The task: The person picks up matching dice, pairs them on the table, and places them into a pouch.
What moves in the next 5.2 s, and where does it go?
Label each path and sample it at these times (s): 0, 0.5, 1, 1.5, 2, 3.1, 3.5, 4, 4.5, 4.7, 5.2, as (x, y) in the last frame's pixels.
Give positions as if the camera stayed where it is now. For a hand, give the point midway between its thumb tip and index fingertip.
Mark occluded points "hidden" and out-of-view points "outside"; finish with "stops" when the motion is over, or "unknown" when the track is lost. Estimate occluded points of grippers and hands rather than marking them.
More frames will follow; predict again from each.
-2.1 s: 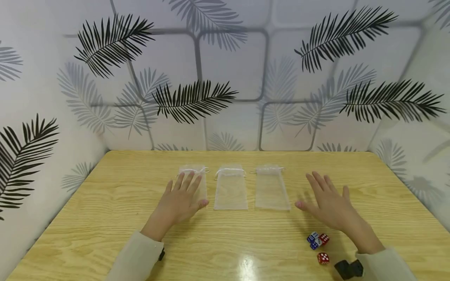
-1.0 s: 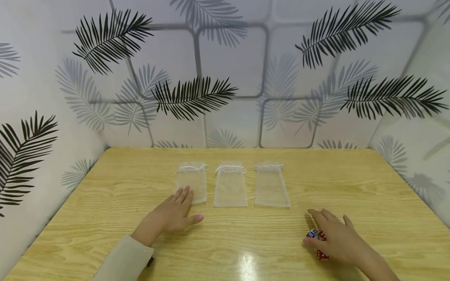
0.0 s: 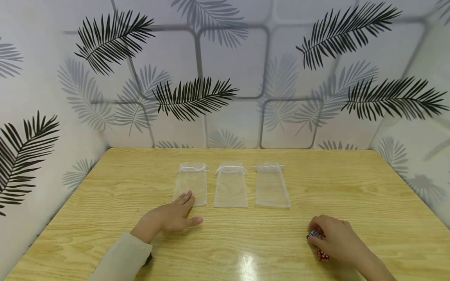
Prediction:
white die with blue pips: (314, 233) (313, 234) (311, 228) (294, 222) (268, 230) (250, 247) stops
right hand: (302, 230) (302, 231) (303, 223) (286, 217) (262, 225) (247, 242) (249, 242) (267, 237) (295, 231) (307, 227) (318, 231)

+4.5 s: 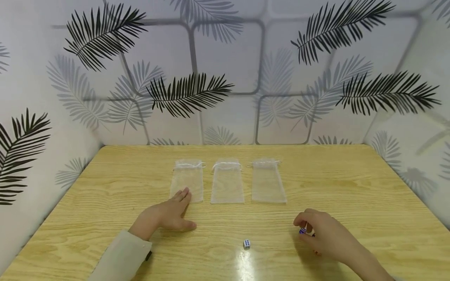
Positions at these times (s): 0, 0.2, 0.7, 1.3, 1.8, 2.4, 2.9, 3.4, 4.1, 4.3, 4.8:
white die with blue pips: hidden hidden hidden (319, 232) (318, 232) (316, 228) (308, 221) (292, 219) (263, 225) (259, 229) (255, 241)
right hand: (291, 226) (303, 222) (313, 225) (312, 226) (310, 226) (308, 224) (301, 218) (285, 215) (260, 221) (257, 225) (253, 236)

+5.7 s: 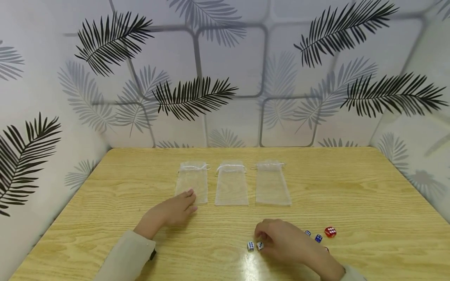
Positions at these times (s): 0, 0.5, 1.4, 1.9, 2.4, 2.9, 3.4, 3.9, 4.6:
sheer white drawstring pouch: (192, 183) (193, 184) (196, 187) (199, 191) (205, 188) (221, 187) (238, 193) (251, 195) (258, 200)
left hand: (199, 196) (197, 195) (195, 191) (193, 194) (197, 193) (212, 190) (227, 194) (235, 199) (237, 195)
right hand: (257, 237) (257, 224) (245, 193) (243, 191) (242, 192) (245, 186) (252, 177) (258, 177) (266, 174)

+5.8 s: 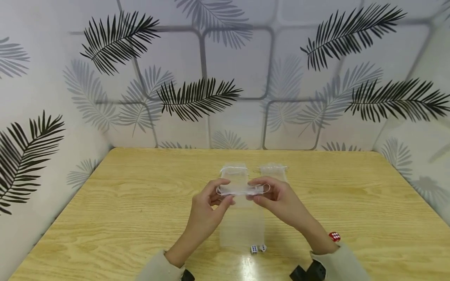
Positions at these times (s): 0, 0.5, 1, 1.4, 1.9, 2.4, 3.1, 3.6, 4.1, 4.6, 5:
white die with blue pips: (263, 248) (263, 248) (263, 248) (263, 248) (263, 248) (263, 248) (261, 250) (259, 249) (256, 222) (242, 202) (240, 205)
sheer white drawstring pouch: (243, 216) (242, 209) (241, 204) (240, 202) (239, 199) (236, 197) (235, 197) (235, 197) (237, 198) (235, 201) (235, 205)
left hand: (233, 186) (233, 191) (236, 189) (234, 194) (232, 192) (230, 193) (230, 193) (231, 194) stops
right hand: (250, 187) (249, 189) (248, 187) (246, 190) (242, 192) (253, 205) (259, 242) (257, 242) (253, 217) (243, 199) (245, 197)

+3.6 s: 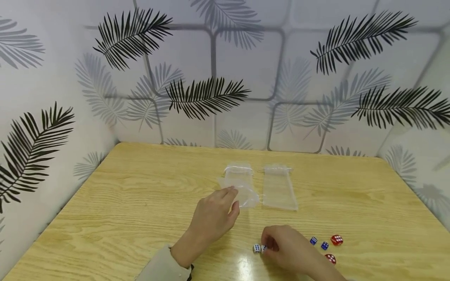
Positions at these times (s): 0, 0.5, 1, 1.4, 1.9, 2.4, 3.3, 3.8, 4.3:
white die with blue pips: (264, 248) (262, 221) (249, 201) (247, 204) (244, 208) (244, 208) (245, 208) stops
sheer white drawstring pouch: (241, 196) (243, 197) (241, 200) (241, 204) (242, 205) (244, 202) (248, 208) (249, 214) (249, 215)
left hand: (237, 193) (238, 194) (240, 195) (240, 193) (237, 193) (239, 191) (244, 198) stops
right hand: (261, 241) (259, 216) (249, 198) (252, 196) (257, 201) (266, 222) (256, 240) (257, 243) (257, 245)

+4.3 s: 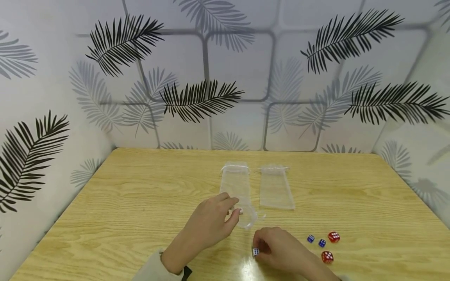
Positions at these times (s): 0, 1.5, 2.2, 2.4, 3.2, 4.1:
white die with blue pips: (255, 251) (248, 214) (243, 208) (243, 209) (241, 211) (250, 220)
white die with blue pips: (241, 211) (240, 211) (238, 209) (238, 209) (236, 212) (244, 220)
left hand: (239, 201) (238, 201) (238, 201) (237, 201) (235, 198) (219, 194)
right hand: (254, 245) (247, 210) (252, 211) (251, 209) (253, 199) (258, 195)

